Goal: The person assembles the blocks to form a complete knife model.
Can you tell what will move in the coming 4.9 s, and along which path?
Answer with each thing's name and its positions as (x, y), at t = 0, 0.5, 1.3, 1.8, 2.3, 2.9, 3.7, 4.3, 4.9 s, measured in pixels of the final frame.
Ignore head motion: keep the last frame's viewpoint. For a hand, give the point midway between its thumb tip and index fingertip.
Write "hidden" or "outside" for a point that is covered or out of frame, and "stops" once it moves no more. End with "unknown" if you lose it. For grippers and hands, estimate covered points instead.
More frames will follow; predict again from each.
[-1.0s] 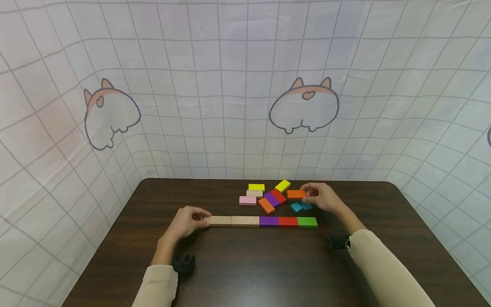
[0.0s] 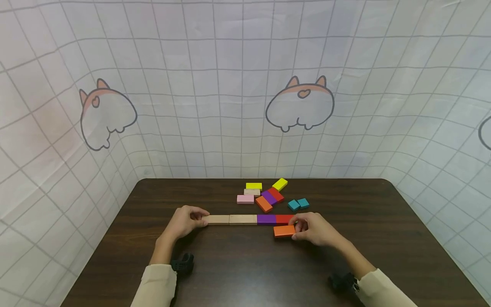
orange rectangular block: (285, 231) (272, 233) (263, 231) (259, 230) (252, 229) stops
right hand: (289, 228) (277, 231) (268, 229) (264, 227) (257, 226) (255, 225) (254, 225) (261, 212) (278, 194)

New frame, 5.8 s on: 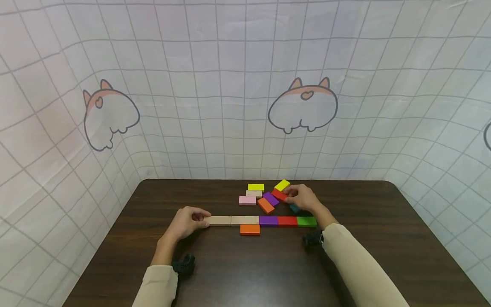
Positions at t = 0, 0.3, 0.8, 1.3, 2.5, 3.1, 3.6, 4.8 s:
red rectangular block: (280, 196) (282, 197) (283, 196) (285, 193) (284, 227) (280, 232) (280, 232) (273, 229)
right hand: (283, 195) (286, 193) (285, 195) (286, 193) (286, 225) (283, 229) (284, 229) (277, 227)

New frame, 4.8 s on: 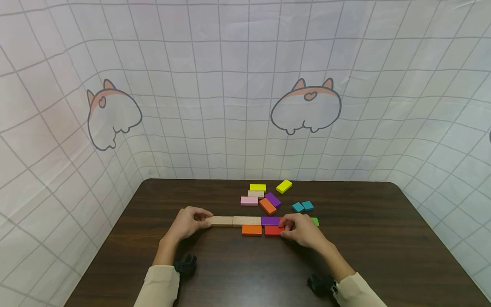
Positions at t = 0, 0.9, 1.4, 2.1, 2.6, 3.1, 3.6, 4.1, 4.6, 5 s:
purple rectangular block: (273, 200) (273, 200) (273, 200) (273, 200) (273, 200) (272, 199) (276, 198) (276, 198) (278, 197) (284, 199)
right hand: (279, 228) (276, 228) (277, 227) (279, 210) (277, 200) (275, 201) (280, 197) (280, 198) (282, 196) (289, 200)

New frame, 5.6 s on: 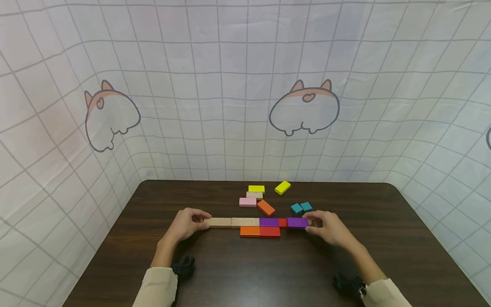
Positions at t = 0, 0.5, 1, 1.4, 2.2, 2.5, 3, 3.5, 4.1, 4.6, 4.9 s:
purple rectangular block: (298, 223) (297, 231) (297, 234) (297, 234) (291, 233) stops
right hand: (301, 221) (301, 229) (301, 231) (300, 231) (295, 230) (294, 230) (294, 229) (293, 221) (269, 206) stops

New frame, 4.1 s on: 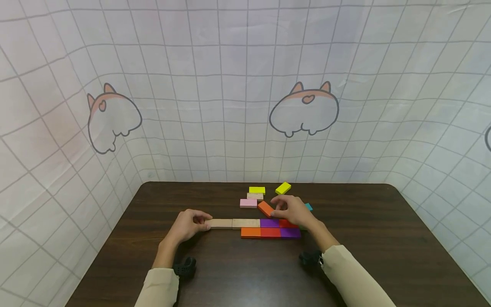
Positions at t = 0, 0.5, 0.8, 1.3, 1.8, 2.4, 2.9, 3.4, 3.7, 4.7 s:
orange rectangular block: (266, 208) (266, 209) (266, 209) (266, 210) (265, 208) (264, 230) (262, 243) (260, 244) (259, 244) (251, 242)
right hand: (270, 207) (267, 208) (269, 208) (269, 209) (268, 207) (267, 228) (266, 240) (263, 241) (264, 241) (256, 239)

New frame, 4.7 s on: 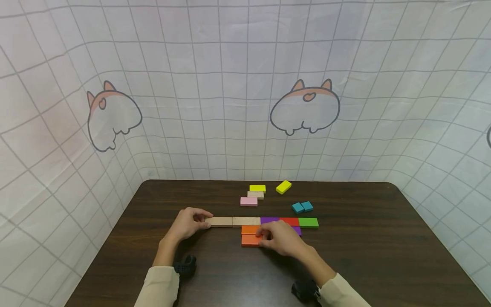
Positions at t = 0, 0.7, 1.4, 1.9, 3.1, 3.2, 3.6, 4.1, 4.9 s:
pink rectangular block: (249, 201) (249, 201) (249, 201) (249, 201) (251, 205) (250, 205) (252, 204) (259, 205) (275, 235)
right hand: (257, 237) (256, 236) (259, 203) (255, 200) (256, 203) (256, 203) (257, 203) (264, 205) (280, 234)

